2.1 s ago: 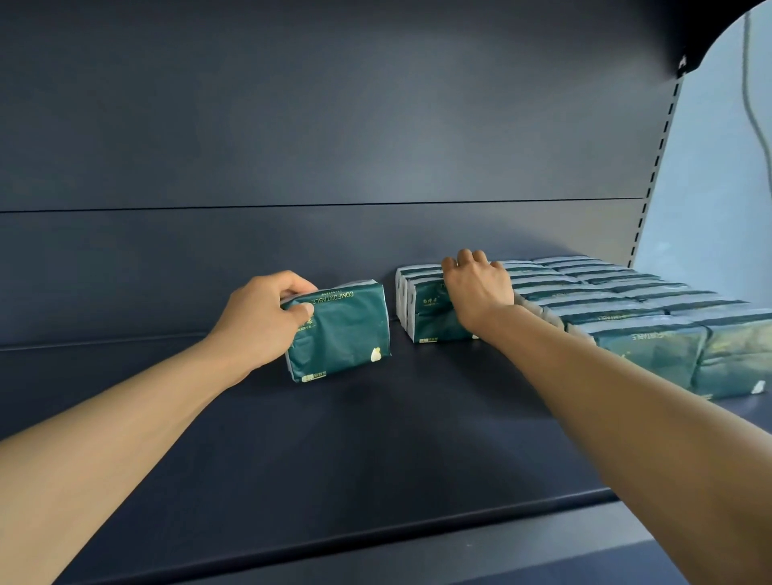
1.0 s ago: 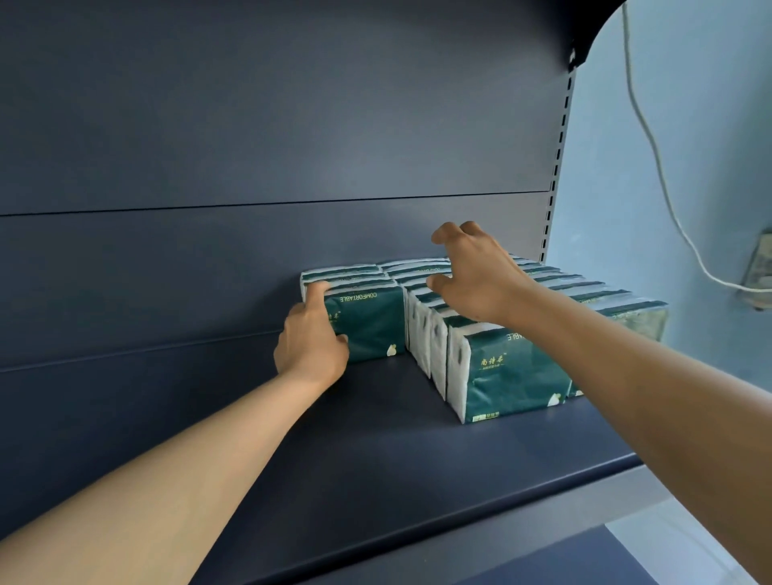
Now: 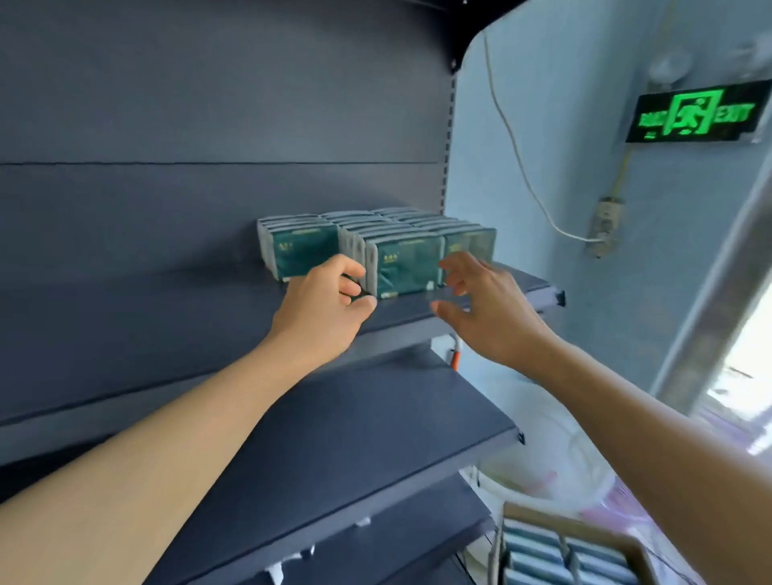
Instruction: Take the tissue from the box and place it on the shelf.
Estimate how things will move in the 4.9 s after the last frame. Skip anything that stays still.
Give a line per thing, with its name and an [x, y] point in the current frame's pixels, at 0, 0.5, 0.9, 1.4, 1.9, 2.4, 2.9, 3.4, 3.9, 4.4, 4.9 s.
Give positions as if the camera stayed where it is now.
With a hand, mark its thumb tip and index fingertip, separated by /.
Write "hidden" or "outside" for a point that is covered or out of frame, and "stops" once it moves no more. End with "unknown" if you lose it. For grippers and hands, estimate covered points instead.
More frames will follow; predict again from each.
green tissue pack: hidden outside outside outside outside outside [428, 442] [218, 286] [191, 266] [193, 265] [269, 263]
green tissue pack: hidden outside outside outside outside outside [601, 457] [336, 260] [285, 241] [294, 250] [318, 228]
left hand: [374, 294]/[370, 271] [518, 572]/[519, 562] outside outside outside [523, 567]/[524, 555] [394, 417]/[398, 406] [187, 259]/[195, 257] [168, 242]/[176, 239] [163, 245]/[174, 240] [251, 242]/[251, 235]
right hand: [431, 298]/[439, 262] outside/[589, 547] outside outside outside outside/[652, 570] [564, 408]/[561, 395] [356, 241]/[350, 229] [312, 231]/[306, 217] [323, 251]/[314, 221] [347, 215]/[340, 184]

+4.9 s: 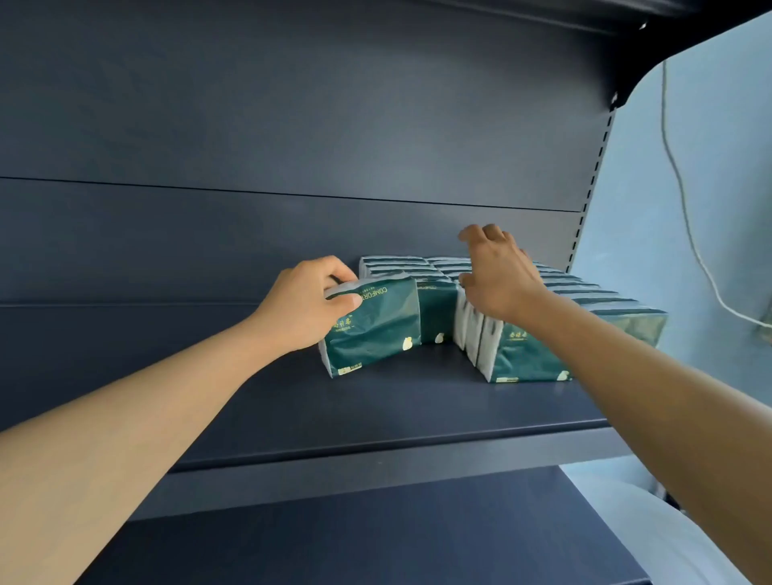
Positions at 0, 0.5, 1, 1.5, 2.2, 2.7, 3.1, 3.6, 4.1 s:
green tissue pack: [372, 323] [422, 325] [425, 322] [424, 319] [424, 319] hidden hidden hidden hidden
left hand: [356, 296]/[358, 287] [419, 329]/[389, 269] [415, 321]/[393, 272] [443, 316]/[426, 271] outside outside outside outside outside
right hand: [468, 273]/[465, 235] [496, 281]/[497, 261] [489, 291]/[499, 272] [534, 306]/[545, 266] outside outside outside outside outside

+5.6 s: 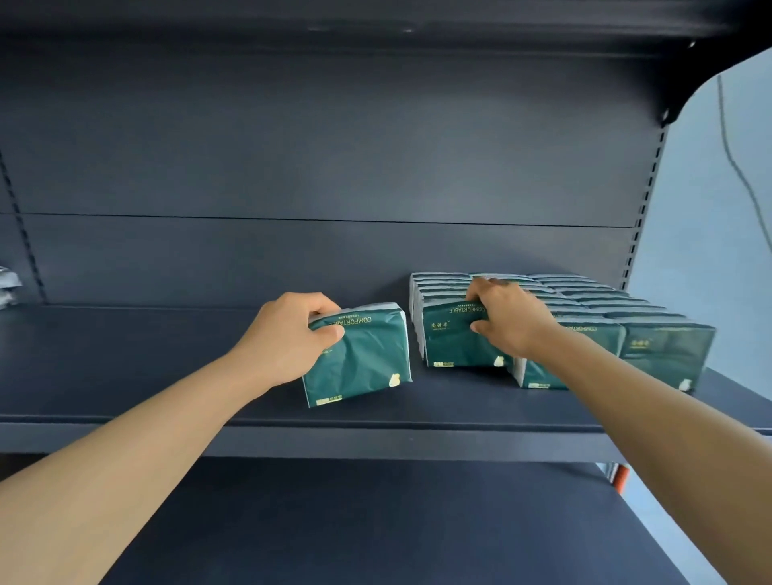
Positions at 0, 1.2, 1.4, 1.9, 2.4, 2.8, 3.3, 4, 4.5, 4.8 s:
green tissue pack: [357, 353] [479, 352] stops
green tissue pack: [463, 334] [477, 313] [477, 313] [477, 313] [477, 313] hidden hidden hidden hidden hidden
left hand: [337, 325]/[351, 321] [461, 347]/[446, 296] [457, 353]/[446, 301] [456, 354]/[443, 296] [455, 358]/[441, 302] [484, 367]/[469, 319] outside outside outside outside
right hand: [472, 319]/[471, 295] [536, 347]/[537, 293] [513, 348]/[525, 293] [510, 352]/[524, 296] [541, 350]/[546, 298] [600, 382]/[612, 314] outside outside outside outside

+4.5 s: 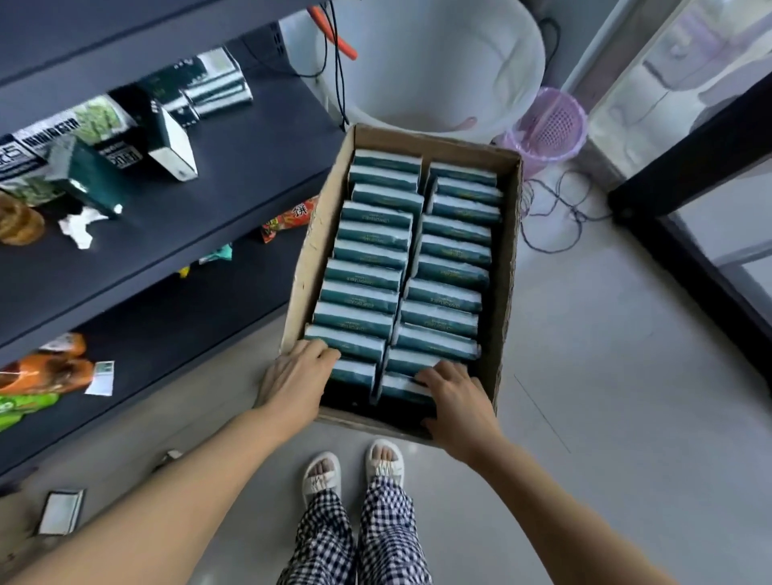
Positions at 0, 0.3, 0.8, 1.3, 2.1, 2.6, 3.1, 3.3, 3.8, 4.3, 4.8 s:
green tissue pack: [347, 374] [348, 378] [339, 317] outside hidden hidden hidden hidden hidden hidden hidden
green tissue pack: [410, 391] [406, 390] [448, 348] hidden hidden hidden hidden hidden hidden hidden hidden
left hand: [314, 383]/[335, 351] [318, 367]/[334, 359] [318, 302]/[322, 269] unknown
right hand: [427, 412]/[418, 372] [423, 400]/[425, 375] [460, 326]/[467, 297] outside unknown

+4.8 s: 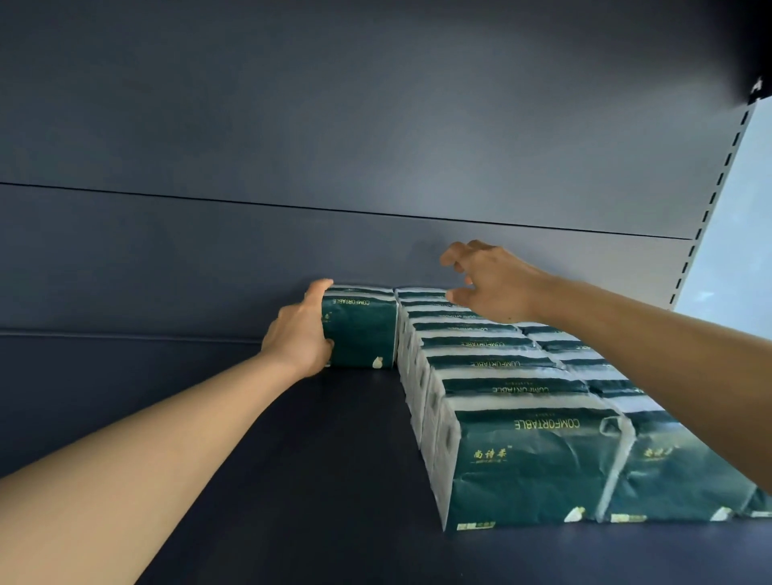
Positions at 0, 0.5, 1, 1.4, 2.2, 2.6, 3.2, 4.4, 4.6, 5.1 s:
green tissue pack: [355, 330] [348, 313] stops
green tissue pack: hidden hidden hidden hidden hidden hidden hidden hidden outside [109, 360]
green tissue pack: hidden hidden hidden hidden hidden hidden hidden hidden outside [319, 328]
left hand: [327, 342]/[330, 277] [334, 319]/[312, 256] [365, 475]/[377, 402] unknown
right hand: [445, 288]/[440, 254] [459, 292]/[458, 255] [611, 501]/[585, 391] unknown

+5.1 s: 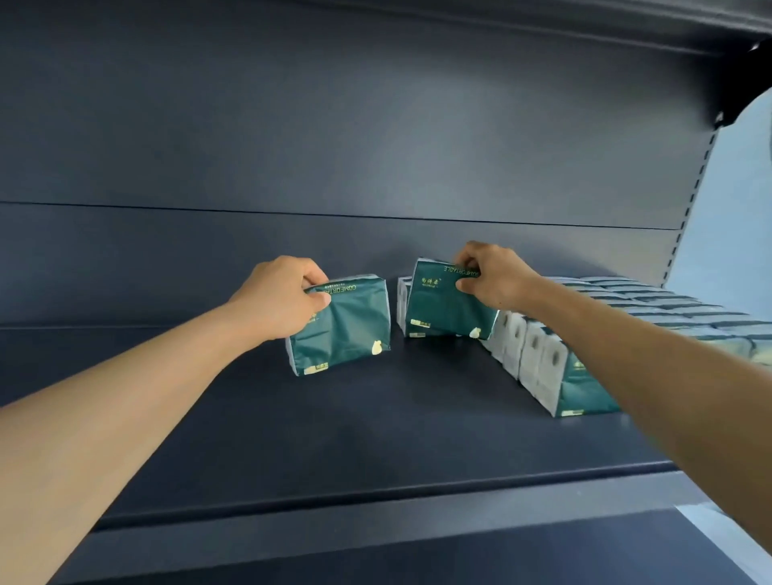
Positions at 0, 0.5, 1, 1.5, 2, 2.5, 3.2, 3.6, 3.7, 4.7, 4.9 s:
green tissue pack: [339, 323] [341, 321] [376, 327] [464, 327] [461, 326] [460, 330] [460, 330] hidden hidden hidden hidden
green tissue pack: [451, 300] [445, 317] [460, 301] [460, 301] [460, 301] hidden hidden hidden hidden hidden hidden
left hand: [329, 291]/[333, 286] [329, 294]/[334, 290] [361, 300]/[366, 293] [449, 309]/[449, 286] [444, 331]/[435, 288] [490, 310]/[471, 269] outside outside outside outside outside
right hand: [457, 281]/[455, 267] [448, 311]/[447, 279] [456, 299]/[457, 257] [527, 288]/[527, 257] [536, 291]/[534, 258] [595, 294]/[593, 251] outside outside outside outside outside

